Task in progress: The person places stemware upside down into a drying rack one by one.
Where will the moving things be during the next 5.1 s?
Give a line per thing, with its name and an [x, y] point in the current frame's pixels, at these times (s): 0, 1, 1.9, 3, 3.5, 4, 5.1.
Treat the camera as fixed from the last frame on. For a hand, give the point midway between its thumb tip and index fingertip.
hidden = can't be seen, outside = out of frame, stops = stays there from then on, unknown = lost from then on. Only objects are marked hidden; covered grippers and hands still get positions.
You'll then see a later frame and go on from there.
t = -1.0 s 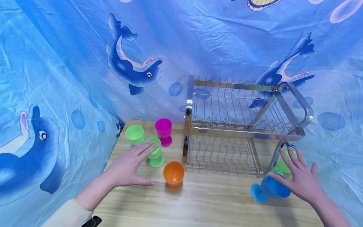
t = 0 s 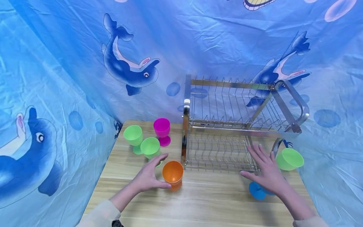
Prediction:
orange plastic goblet: [173, 175] [174, 173] [181, 168] [182, 163] [181, 163] [183, 166] [184, 167]
left hand: [166, 171] [171, 170] [172, 164] [171, 160] [170, 160] [168, 165] [171, 171]

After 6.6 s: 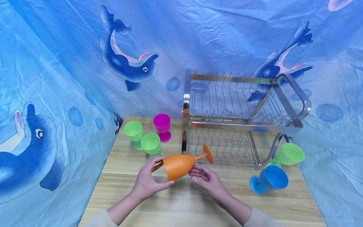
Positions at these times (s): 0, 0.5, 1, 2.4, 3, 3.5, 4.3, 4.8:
orange plastic goblet: [183, 165] [188, 166] [190, 167] [193, 168] [215, 160] [237, 141] [272, 95] [276, 88]
left hand: [167, 171] [173, 174] [175, 175] [173, 170] [177, 106] [184, 101] stops
right hand: [188, 173] [192, 167] [191, 163] [196, 162] [218, 156] [241, 137] [276, 90] [277, 81]

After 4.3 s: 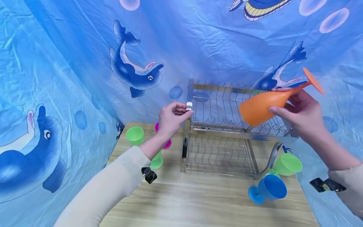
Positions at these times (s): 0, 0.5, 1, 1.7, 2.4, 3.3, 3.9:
orange plastic goblet: [269, 104] [273, 97] [276, 100] [274, 104] stops
left hand: [187, 109] [187, 110] [187, 110] [187, 110] [187, 110] [164, 117] [144, 141]
right hand: [273, 99] [274, 92] [276, 97] [273, 101] [279, 99] [275, 135] [239, 160]

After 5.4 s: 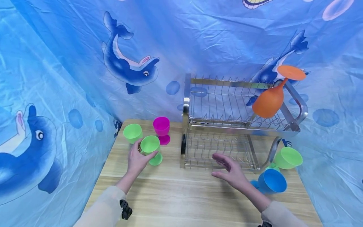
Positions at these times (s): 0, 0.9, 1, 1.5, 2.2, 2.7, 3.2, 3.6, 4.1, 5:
green plastic goblet: [151, 149] [161, 155] [164, 155] [171, 154] [175, 154] [177, 158] [183, 160] [185, 162] [181, 160] [193, 163]
left hand: [146, 147] [151, 151] [155, 151] [163, 150] [167, 150] [165, 154] [167, 163] [170, 166] [164, 165] [176, 172]
right hand: [211, 165] [184, 167] [182, 166] [179, 165] [182, 164] [186, 166] [192, 166] [191, 165] [189, 159] [195, 171]

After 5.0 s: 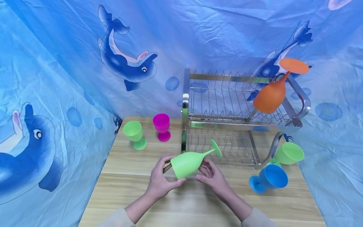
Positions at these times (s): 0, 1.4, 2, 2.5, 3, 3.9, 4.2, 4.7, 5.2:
green plastic goblet: [191, 163] [200, 166] [222, 163] [244, 129] [258, 88] [246, 92] stops
left hand: [177, 170] [177, 165] [175, 108] [181, 106] [182, 106] [183, 106] [183, 106] [182, 106] [165, 107]
right hand: [196, 168] [202, 162] [223, 158] [246, 125] [254, 86] [245, 92] [244, 92] [244, 88] [263, 110]

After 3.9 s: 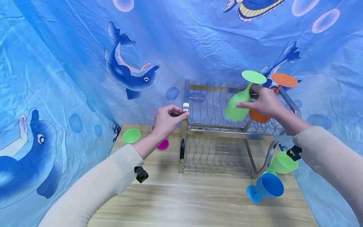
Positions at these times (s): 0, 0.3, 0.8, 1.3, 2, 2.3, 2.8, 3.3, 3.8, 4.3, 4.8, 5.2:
green plastic goblet: [132, 137] [132, 137] [132, 137] [132, 137] [132, 137] [132, 137] [132, 137] [135, 140] [137, 142] [148, 144] [164, 149] [168, 150]
left hand: [183, 113] [183, 113] [183, 113] [166, 115] [130, 133] [125, 134] [126, 134] [128, 135] [127, 137] [137, 141] [153, 145] [160, 145]
right hand: [241, 101] [240, 101] [240, 98] [257, 118] [227, 165] [215, 171] [206, 172] [204, 172] [200, 171] [186, 169] [171, 165] [172, 163]

